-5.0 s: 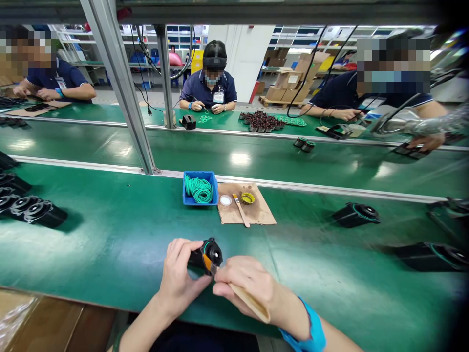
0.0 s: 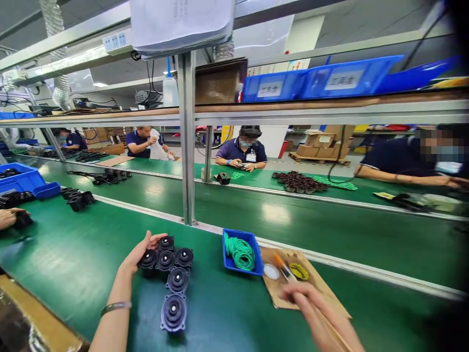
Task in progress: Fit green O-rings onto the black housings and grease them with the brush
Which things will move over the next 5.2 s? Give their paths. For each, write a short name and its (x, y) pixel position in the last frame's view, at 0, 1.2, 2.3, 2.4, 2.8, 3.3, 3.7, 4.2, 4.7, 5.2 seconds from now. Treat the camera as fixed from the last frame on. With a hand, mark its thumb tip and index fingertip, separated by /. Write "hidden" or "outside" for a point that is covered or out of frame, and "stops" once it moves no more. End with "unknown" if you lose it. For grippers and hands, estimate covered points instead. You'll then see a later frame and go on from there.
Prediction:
wooden brush with orange bristles: hidden (259, 304) outside outside (289, 335) (278, 323) (276, 312) (275, 338) (282, 347) outside
black housing: (174, 312) (235, 330) (235, 328) (236, 329) (235, 331) (236, 332) (239, 341) (241, 351) (239, 346) (237, 347)
black housing: (184, 258) (198, 257) stops
black housing: (166, 261) (179, 265) stops
black housing: (149, 260) (161, 274) stops
green O-ring: hidden (236, 323) (237, 327) (238, 327) (236, 329) (236, 330) (240, 338) outside (243, 349) (242, 346)
left hand: (153, 230)/(168, 236) (231, 347)/(225, 311) (227, 344)/(237, 349) (230, 345)/(228, 327) outside/(225, 313) outside/(225, 314) outside/(230, 317) outside/(241, 328) outside/(236, 330) outside/(233, 327)

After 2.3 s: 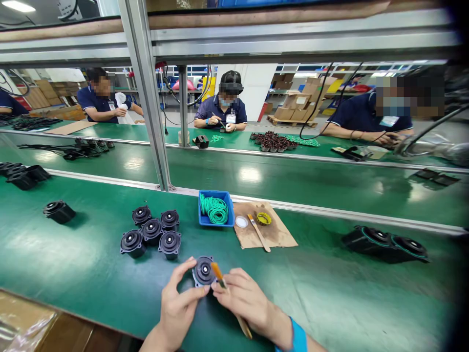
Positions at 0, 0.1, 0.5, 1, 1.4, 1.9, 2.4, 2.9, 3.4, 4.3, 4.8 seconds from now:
wooden brush with orange bristles: (231, 298) (241, 288) (248, 270) (240, 262) (239, 254) (236, 277) (241, 284) (237, 330) (285, 294) (246, 294) (225, 291)
black housing: (204, 273) (206, 272) (206, 274) (206, 274) (208, 281) (209, 289) (206, 287) (204, 287) (204, 283) (206, 290) (215, 300)
green O-ring: (204, 273) (206, 272) (206, 273) (206, 274) (209, 280) (210, 290) (209, 288) (209, 286) (204, 281) (206, 288) (217, 299)
left hand: (197, 286)/(205, 287) (200, 285)/(198, 273) (208, 289)/(197, 262) (208, 291)/(197, 262) (211, 296)/(201, 264) (215, 304)/(209, 272) (206, 293)/(204, 275) (205, 295)/(201, 273) (211, 297)/(193, 275) (211, 305)/(199, 279) (215, 309)/(210, 287)
right hand: (226, 297)/(217, 300) (235, 286)/(226, 285) (247, 262)/(235, 278) (235, 258)/(230, 280) (235, 252)/(230, 267) (229, 284)/(218, 288) (230, 287)/(224, 292) (225, 332)/(214, 326) (267, 287)/(249, 283) (239, 287)/(231, 312) (208, 336)/(207, 288)

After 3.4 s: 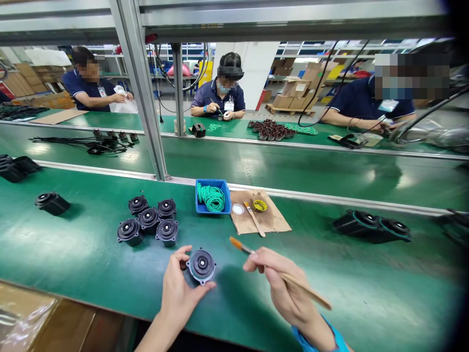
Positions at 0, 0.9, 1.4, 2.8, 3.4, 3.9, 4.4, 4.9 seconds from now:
wooden brush with orange bristles: (278, 273) (241, 275) (221, 273) (222, 192) (227, 247) (230, 260) (230, 275) (279, 194)
black housing: (201, 267) (203, 273) (211, 281) (375, 239) stops
black housing: (167, 232) (167, 232) (167, 232) (199, 248) (202, 251) (204, 250) (203, 250) (212, 257)
green O-ring: (202, 265) (204, 271) (213, 280) (386, 235) stops
green O-ring: hidden hidden hidden (216, 199) (202, 246) (205, 251) (203, 250) (214, 256)
left hand: (208, 280)/(190, 260) (208, 286)/(196, 263) (212, 290)/(206, 270) (200, 257)/(193, 227) (200, 266)/(196, 240) (197, 260)/(199, 252) (194, 262)/(205, 262) (207, 270)/(208, 238)
right hand: (261, 268)/(244, 265) (234, 269)/(227, 292) (205, 314)/(203, 272) (218, 191)/(219, 199) (215, 249)/(208, 247) (213, 260)/(216, 258) (222, 269)/(212, 273) (278, 185)/(266, 196)

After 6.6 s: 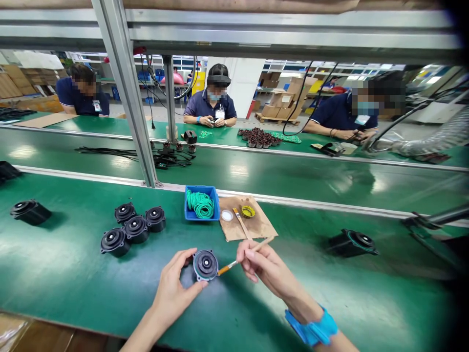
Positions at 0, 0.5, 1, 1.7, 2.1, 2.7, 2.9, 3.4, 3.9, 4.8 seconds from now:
wooden brush with orange bristles: (245, 256) (239, 255) (236, 245) (228, 270) (231, 301) (272, 264) (247, 269) (240, 257) (308, 212) (233, 246)
black housing: (205, 265) (205, 265) (207, 272) (201, 272) (200, 271) (210, 276) (219, 280) (250, 278) (283, 262) (331, 238)
black housing: (155, 219) (155, 219) (155, 219) (155, 219) (155, 219) (155, 219) (155, 219) (155, 219) (186, 252) (213, 275)
green O-ring: (205, 265) (206, 265) (209, 272) (205, 272) (205, 269) (210, 275) (218, 278) hidden hidden (338, 234)
left hand: (201, 279)/(198, 251) (201, 280)/(197, 254) (202, 285)/(202, 256) (201, 282)/(200, 263) (200, 282)/(188, 254) (205, 292)/(192, 258) (213, 297)/(201, 262) (162, 223)/(160, 202) (181, 260)/(191, 235) (206, 295)/(200, 256)
right hand: (243, 248)/(239, 262) (232, 249)/(231, 263) (231, 244)/(229, 255) (221, 270)/(219, 282) (226, 301)/(217, 310) (263, 264)/(250, 269) (231, 286)/(231, 278) (245, 286)/(243, 272) (288, 228)/(291, 220) (218, 244)/(225, 256)

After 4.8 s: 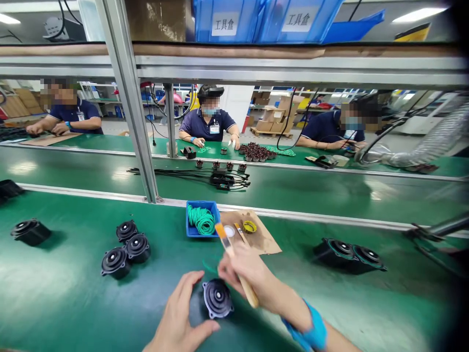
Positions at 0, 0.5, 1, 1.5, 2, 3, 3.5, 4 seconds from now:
wooden brush with orange bristles: (237, 265) (243, 291) (252, 310) (268, 318) (278, 297) (261, 297) (259, 282) (251, 290)
black housing: (218, 298) (218, 300) (218, 297) (218, 295) (217, 295) (217, 295) (221, 303) (223, 315)
green O-ring: (211, 269) (218, 298) (219, 301) (218, 294) (218, 293) (218, 295) (221, 303) (226, 316)
left hand: (211, 321)/(204, 276) (212, 315)/(212, 287) (207, 313)/(213, 307) (209, 311)/(221, 307) (216, 312)/(208, 280) (217, 313)/(209, 280) (217, 320)/(213, 285) (220, 329)/(220, 297)
right hand: (221, 263)/(230, 276) (229, 320)/(240, 310) (235, 311)/(234, 322) (254, 326)/(248, 323) (283, 292)/(254, 272) (248, 288)/(250, 306) (249, 278)/(254, 303) (239, 298)/(237, 308)

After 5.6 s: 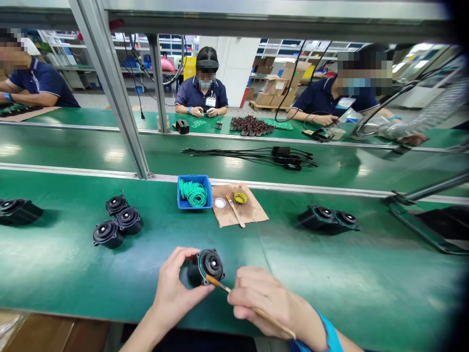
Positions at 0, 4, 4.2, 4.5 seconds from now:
wooden brush with orange bristles: (251, 306) (207, 225) (222, 238) (226, 253)
black housing: (129, 220) hidden (200, 253) (202, 256)
right hand: (239, 312)/(227, 308) (205, 242)/(207, 240) (203, 259)/(210, 248) (210, 274)/(215, 261)

